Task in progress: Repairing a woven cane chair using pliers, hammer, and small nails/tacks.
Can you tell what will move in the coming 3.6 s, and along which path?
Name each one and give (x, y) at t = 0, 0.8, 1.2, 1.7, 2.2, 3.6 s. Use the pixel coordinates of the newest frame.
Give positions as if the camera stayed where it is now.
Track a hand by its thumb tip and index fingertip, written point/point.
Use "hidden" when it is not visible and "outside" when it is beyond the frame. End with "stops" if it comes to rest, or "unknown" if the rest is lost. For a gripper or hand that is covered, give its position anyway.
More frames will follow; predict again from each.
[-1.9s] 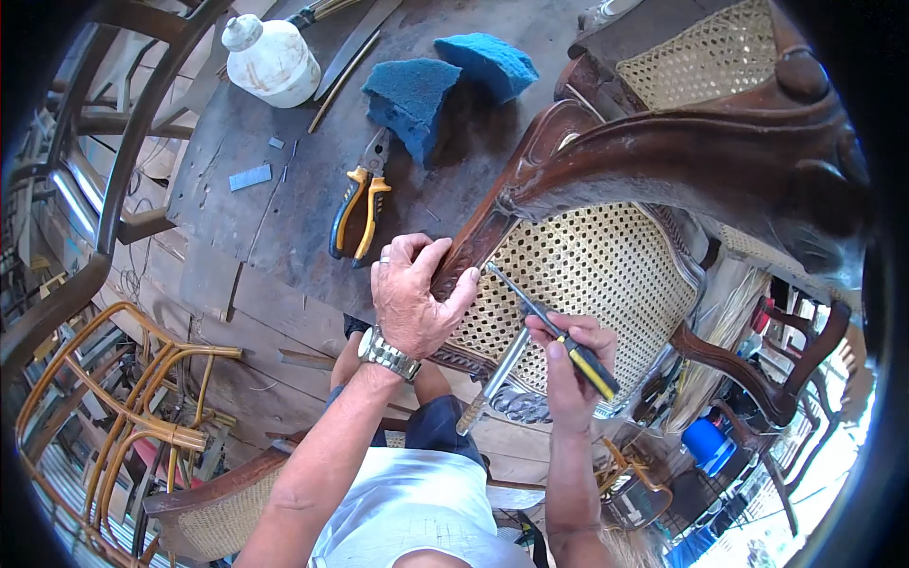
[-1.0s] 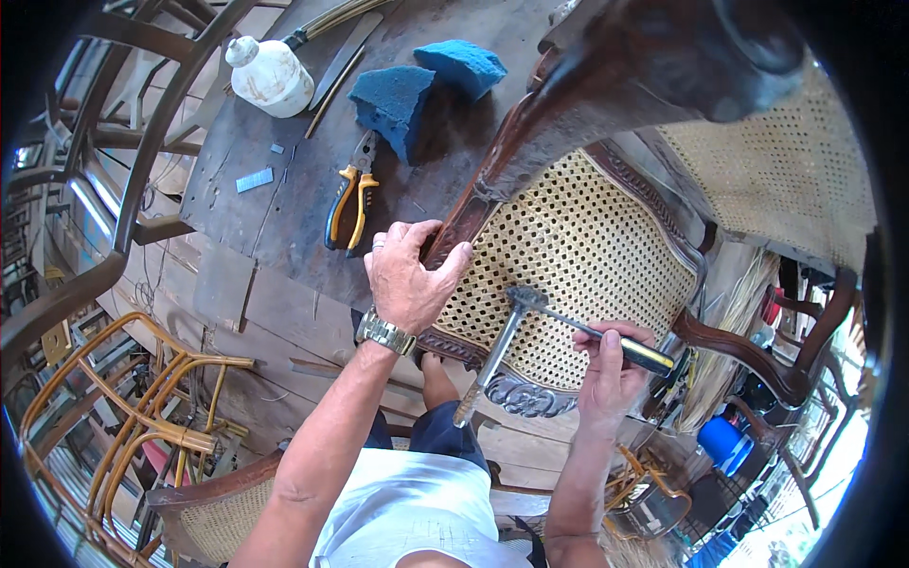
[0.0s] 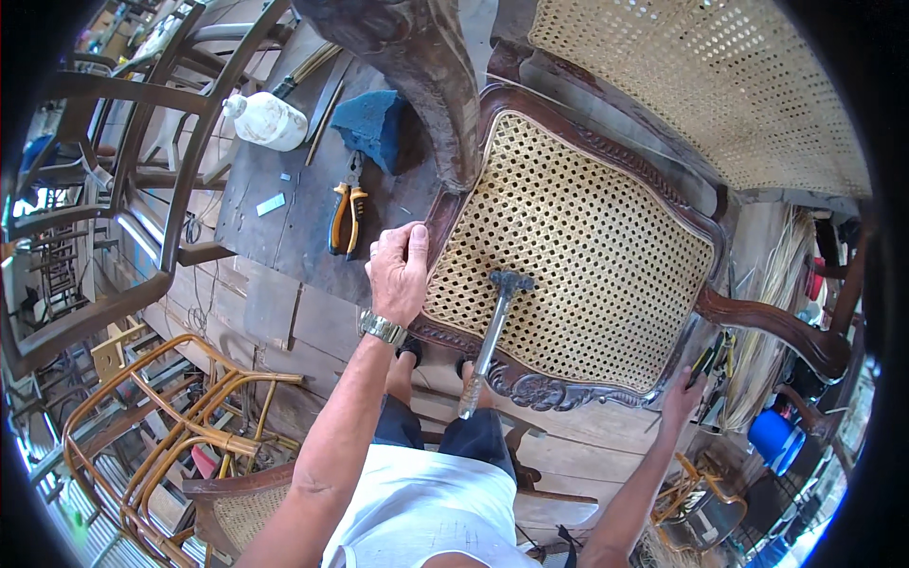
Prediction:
metal claw hammer: (490, 341) (502, 325) (484, 300) (466, 291) (470, 289) (518, 370)
left hand: (423, 234)/(418, 228) (425, 246)/(420, 229) (429, 247)/(425, 229) (430, 246)/(425, 229) (431, 248)/(425, 232) (444, 228)/(417, 234)
right hand: (687, 371)/(695, 367) (492, 356)/(516, 328) (498, 321)/(506, 284) (483, 316)/(482, 278) (490, 323)/(493, 282) (517, 391)/(530, 363)

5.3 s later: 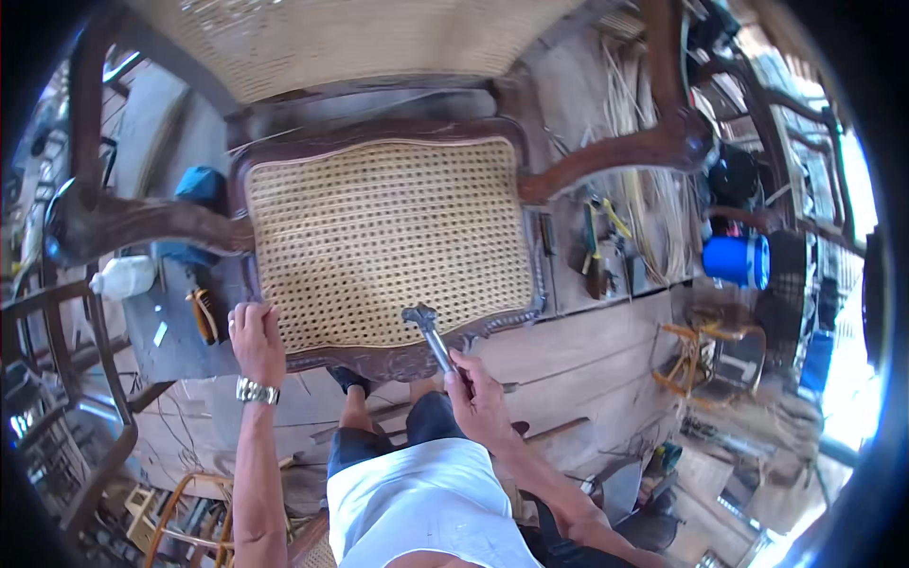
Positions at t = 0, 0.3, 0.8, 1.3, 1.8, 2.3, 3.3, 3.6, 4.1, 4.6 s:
metal claw hammer: (442, 355) (537, 348) (567, 353) (546, 385) (566, 342) (587, 212) (578, 225) stops
yellow and green pliers: (599, 223) (599, 223) (599, 223) (599, 223) (599, 223) (599, 223) (595, 219) (621, 207) (558, 354) (605, 288)
left hand: (276, 304)/(272, 306) (272, 290)/(268, 295) (298, 324)/(284, 292) (493, 341)/(508, 304) (470, 372)/(474, 333) (491, 359)/(481, 327) (459, 357)/(447, 329) (469, 358)/(458, 328) (478, 354)/(474, 314) (451, 363)/(444, 333)
right hand: (456, 372)/(458, 349) (529, 368)/(536, 352) (559, 372)/(562, 361) (538, 400)/(543, 390) (552, 359)/(561, 349) (576, 235)/(584, 217) (589, 217)/(603, 184) (607, 205)/(621, 180) (588, 349)/(541, 351) (590, 309)/(603, 280)

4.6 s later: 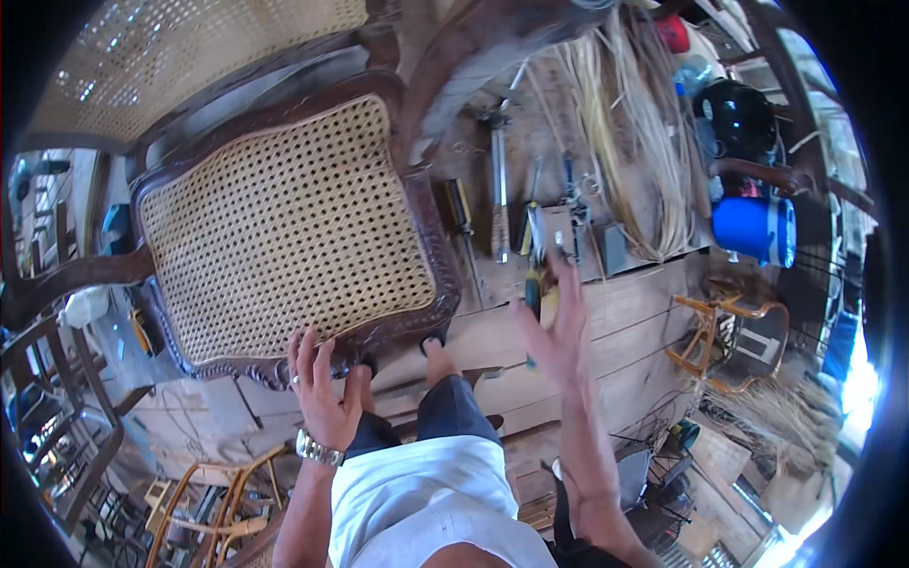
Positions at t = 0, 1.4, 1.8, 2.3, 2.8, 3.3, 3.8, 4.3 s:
yellow and green pliers: (540, 277) (582, 176) stops
orange and black pliers: (142, 324) (142, 319) (141, 400) (378, 437) (397, 377) (373, 372) (407, 373) (430, 372)
left hand: (351, 371)/(330, 341) (153, 317)/(150, 329) (144, 419)/(157, 412) (389, 469)/(393, 473) (319, 385)/(270, 355) (357, 391)/(322, 354) (355, 366)/(341, 338) (378, 348)/(380, 317)
right hand: (522, 306)/(544, 263) (407, 388)/(400, 379) (376, 416)/(371, 400) (387, 445)/(371, 447) (396, 390)/(391, 381) (374, 380)/(373, 379) (412, 381)/(406, 378) (443, 383)/(424, 376)

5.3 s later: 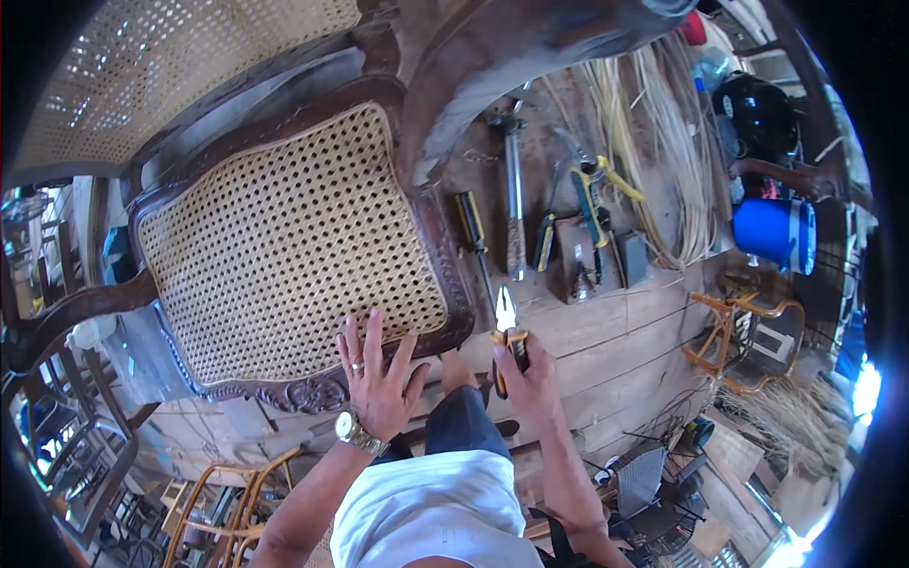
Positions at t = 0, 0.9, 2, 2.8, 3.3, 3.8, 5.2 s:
metal claw hammer: (513, 192) (522, 174) (462, 387) (425, 398) (425, 399) (412, 389) (415, 395)
orange and black pliers: (508, 341) (492, 183) stops
left hand: (417, 368)/(411, 336) (403, 347)/(397, 335) (376, 403)/(377, 398) (325, 366)/(329, 364) stops
right hand: (497, 350)/(496, 342) (519, 173)/(531, 170) (462, 404)/(468, 381) (433, 414)/(421, 392) stops

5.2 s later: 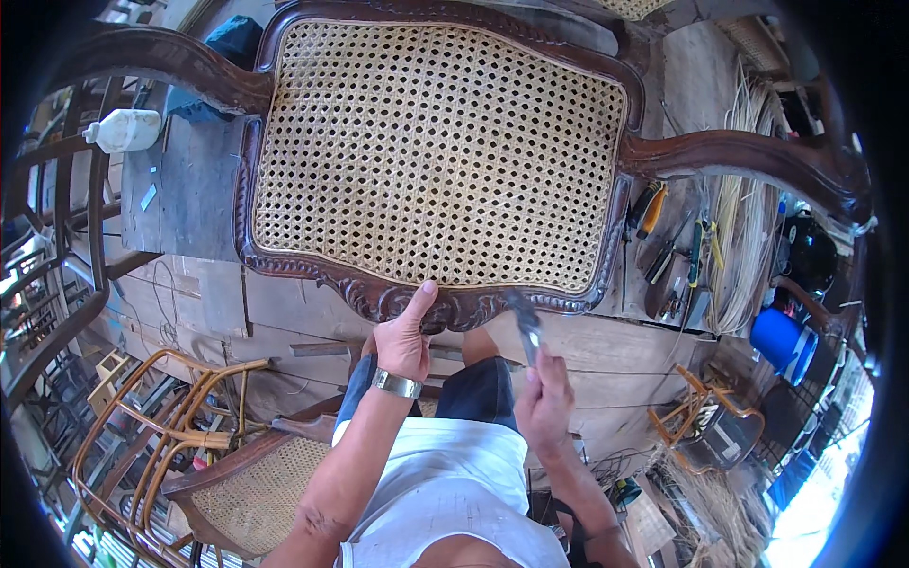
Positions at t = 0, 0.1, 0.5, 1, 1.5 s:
metal claw hammer: (531, 345) (518, 337) (518, 337) (522, 341) (551, 358)
left hand: (431, 287)/(423, 282) (431, 286)/(423, 283) (431, 285)/(423, 285) (430, 286)/(423, 283) (495, 401)/(475, 383)
right hand: (531, 368)/(545, 341) (519, 359)/(529, 326) (522, 361)/(527, 328) (524, 365)/(529, 332) (549, 377)/(561, 349)

